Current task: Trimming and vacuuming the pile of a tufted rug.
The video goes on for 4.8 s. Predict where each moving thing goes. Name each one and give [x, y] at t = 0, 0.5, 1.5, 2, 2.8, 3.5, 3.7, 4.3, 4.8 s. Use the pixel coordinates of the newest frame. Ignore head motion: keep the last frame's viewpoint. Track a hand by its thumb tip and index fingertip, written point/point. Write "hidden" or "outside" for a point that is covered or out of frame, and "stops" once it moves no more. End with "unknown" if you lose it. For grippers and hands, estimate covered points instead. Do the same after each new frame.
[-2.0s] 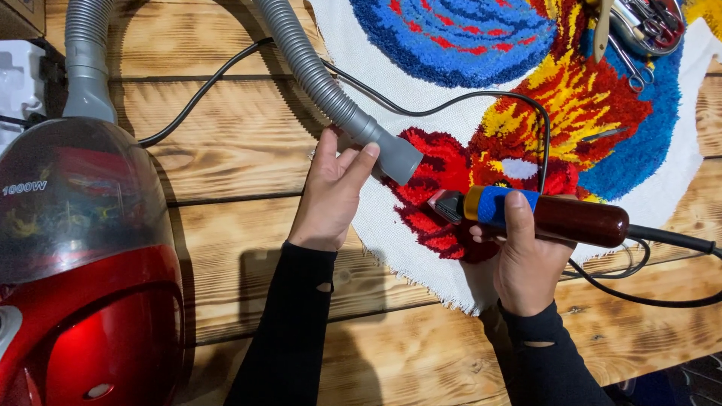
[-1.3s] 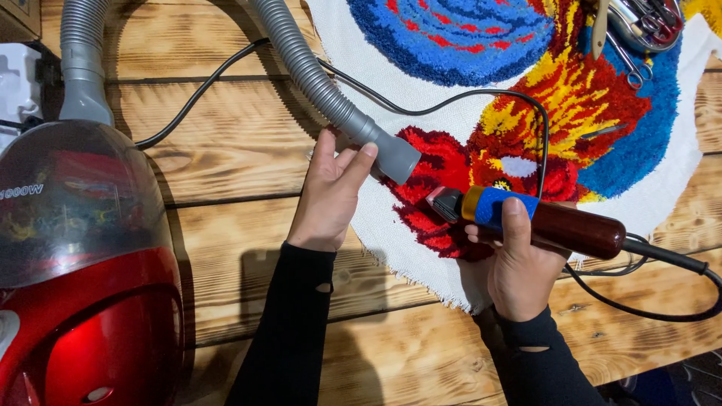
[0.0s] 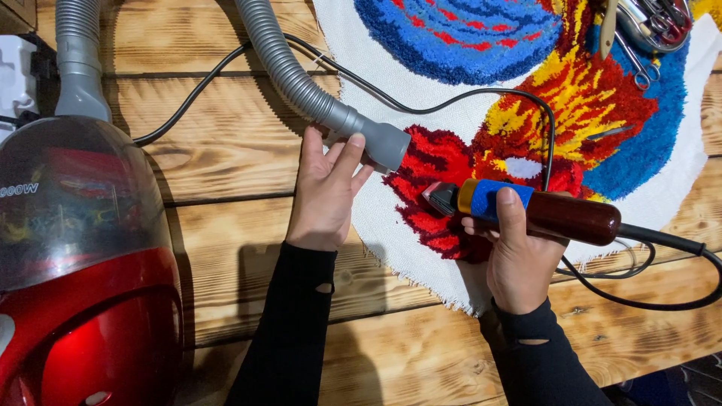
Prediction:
gray ribbed vacuum hose with nozzle: [296, 83] [297, 84] [325, 83] [317, 83] stops
maroon corded electric trimmer with blue grip: [522, 210] [529, 204] [524, 195] [533, 191] [530, 184] [528, 170] [521, 167] [523, 162] [511, 152]
left hand: [359, 138]/[340, 112] [359, 138]/[341, 112] [378, 147]/[368, 116] [371, 143]/[357, 115] stops
right hand: [511, 192]/[519, 191] [519, 187]/[513, 187] [513, 181]/[507, 179] [519, 179]/[513, 177] [518, 171]/[510, 172] [513, 160]/[505, 163] [507, 158]/[502, 158] [506, 156]/[506, 150] [494, 151]/[491, 145]

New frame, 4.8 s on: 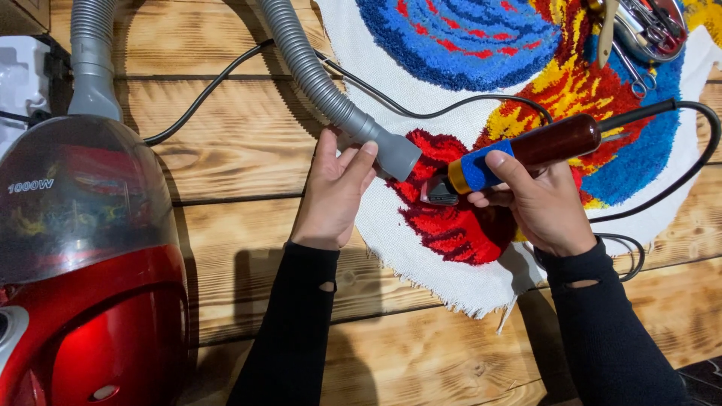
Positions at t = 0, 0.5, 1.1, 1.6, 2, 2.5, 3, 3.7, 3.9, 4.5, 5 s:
gray ribbed vacuum hose with nozzle: [318, 86] [312, 84] [309, 84] [310, 84] [310, 84] [304, 82] stops
maroon corded electric trimmer with blue grip: [512, 157] [513, 152] [514, 144] [499, 143] [516, 147] [497, 149] [490, 154] [490, 149] [495, 146] [494, 140] [487, 149]
left hand: [371, 145]/[361, 120] [368, 145]/[353, 115] [367, 144]/[355, 119] [367, 143]/[352, 115] [368, 142]/[354, 115] [364, 142]/[351, 117] [363, 140]/[344, 114] [363, 139]/[347, 113] stops
right hand: [496, 156]/[493, 150] [494, 154]/[494, 149] [496, 146]/[494, 140] [484, 143]/[479, 136] [499, 144]/[493, 142] [480, 147]/[478, 145] [482, 144]/[477, 144] [482, 136]/[475, 142] [498, 123]/[483, 138] [484, 123]/[477, 134] [485, 131]/[475, 139]

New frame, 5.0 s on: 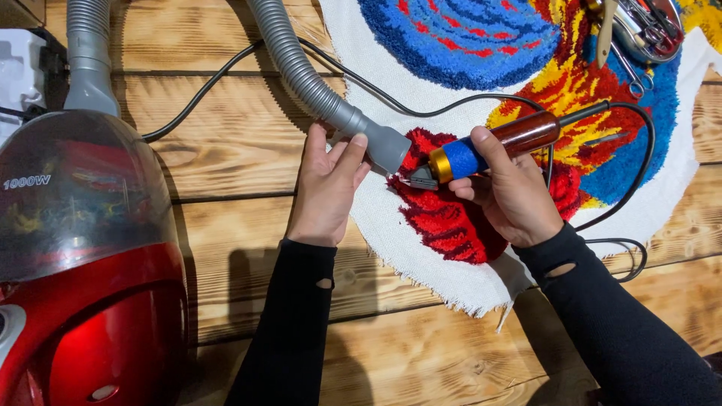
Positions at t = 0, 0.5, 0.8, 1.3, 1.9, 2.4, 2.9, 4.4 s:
gray ribbed vacuum hose with nozzle: [302, 80] [313, 80] [309, 80] [310, 82] [313, 82] [313, 82] [342, 79] [355, 57]
maroon corded electric trimmer with blue grip: [485, 149] [503, 154] [492, 156] [483, 154] [484, 153] [477, 151] [607, 153] [601, 182]
left hand: [361, 138]/[342, 108] [363, 139]/[352, 112] [357, 137]/[348, 109] [357, 138]/[349, 112] [357, 137]/[347, 109] [358, 137]/[352, 113] [389, 146]/[380, 110] [417, 164]/[408, 128]
right hand: [483, 131]/[473, 139] [494, 142]/[482, 145] [484, 142]/[475, 148] [477, 142]/[470, 145] [477, 142]/[470, 147] [469, 142]/[463, 145] [638, 140]/[602, 137] [576, 179]/[555, 176]

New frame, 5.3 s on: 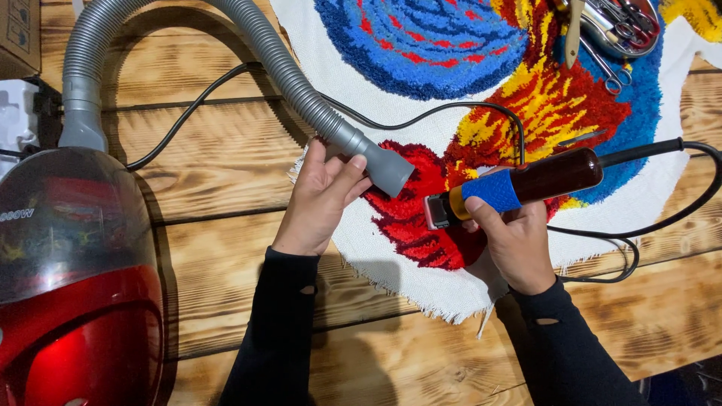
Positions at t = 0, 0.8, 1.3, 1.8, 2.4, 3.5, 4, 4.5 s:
gray ribbed vacuum hose with nozzle: [296, 90] [297, 91] [295, 89] [261, 89] [277, 88] [278, 87] [272, 85] [283, 85]
maroon corded electric trimmer with blue grip: [513, 189] [524, 199] [504, 201] [516, 226] [510, 224] [499, 224] [491, 220] [501, 222]
left hand: [358, 160]/[343, 121] [358, 157]/[348, 128] [356, 154]/[347, 132] [335, 144]/[315, 114] [345, 146]/[333, 120] [341, 147]/[332, 120] [329, 140]/[319, 111] [337, 144]/[333, 122]
right hand: [470, 200]/[478, 188] [477, 204]/[491, 188] [459, 208]/[475, 186] [467, 219]/[508, 197] [459, 218]/[501, 196] [448, 219]/[489, 192] [441, 218]/[479, 186] [450, 222]/[487, 188]

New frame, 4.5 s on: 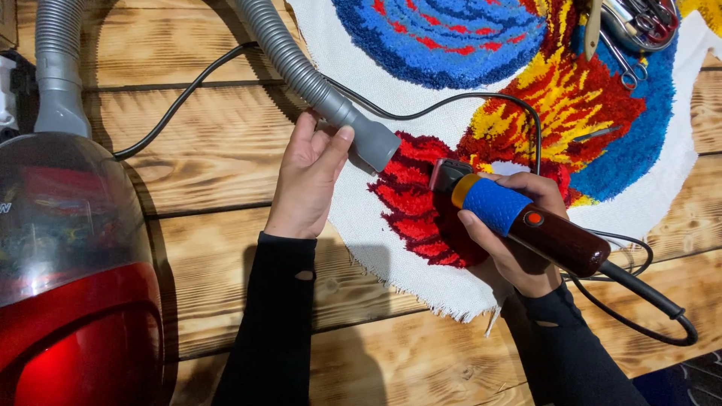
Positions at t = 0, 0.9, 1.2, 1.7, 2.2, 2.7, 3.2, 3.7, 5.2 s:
gray ribbed vacuum hose with nozzle: [291, 63] [293, 67] [292, 67] [289, 65] [317, 70] [296, 66] [293, 67] [289, 68] [281, 67]
maroon corded electric trimmer with blue grip: [519, 218] [500, 207] [494, 206] [485, 202] [548, 188] [520, 205] [498, 203] [478, 204] [469, 210]
left hand: [348, 131]/[342, 107] [344, 129]/[338, 102] [340, 128]/[328, 95] [338, 126]/[327, 93] [371, 147]/[362, 110] [350, 132]/[335, 97] [341, 129]/[331, 101] [334, 126]/[324, 97] [342, 130]/[319, 90]
right hand: [464, 216]/[506, 182] [447, 212]/[485, 172] [443, 215]/[477, 173] [436, 216]/[461, 174] [503, 196]/[538, 157] [475, 213]/[503, 171] [453, 214]/[479, 169] [435, 215]/[458, 172] [426, 219]/[452, 177]

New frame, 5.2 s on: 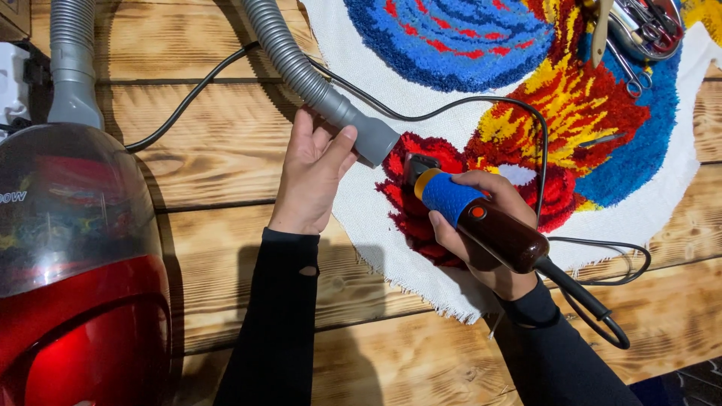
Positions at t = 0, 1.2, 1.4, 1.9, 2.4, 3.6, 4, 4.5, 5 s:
maroon corded electric trimmer with blue grip: [475, 212] [467, 216] [463, 216] [464, 210] [453, 225] [459, 221] [444, 232] [434, 227] [430, 220]
right hand: [432, 220]/[458, 179] [425, 220]/[457, 179] [422, 219]/[454, 179] [425, 222]/[462, 178] [417, 230]/[450, 187] [421, 224]/[455, 192] [413, 240]/[434, 204] [403, 232]/[429, 196] [397, 224]/[426, 188]

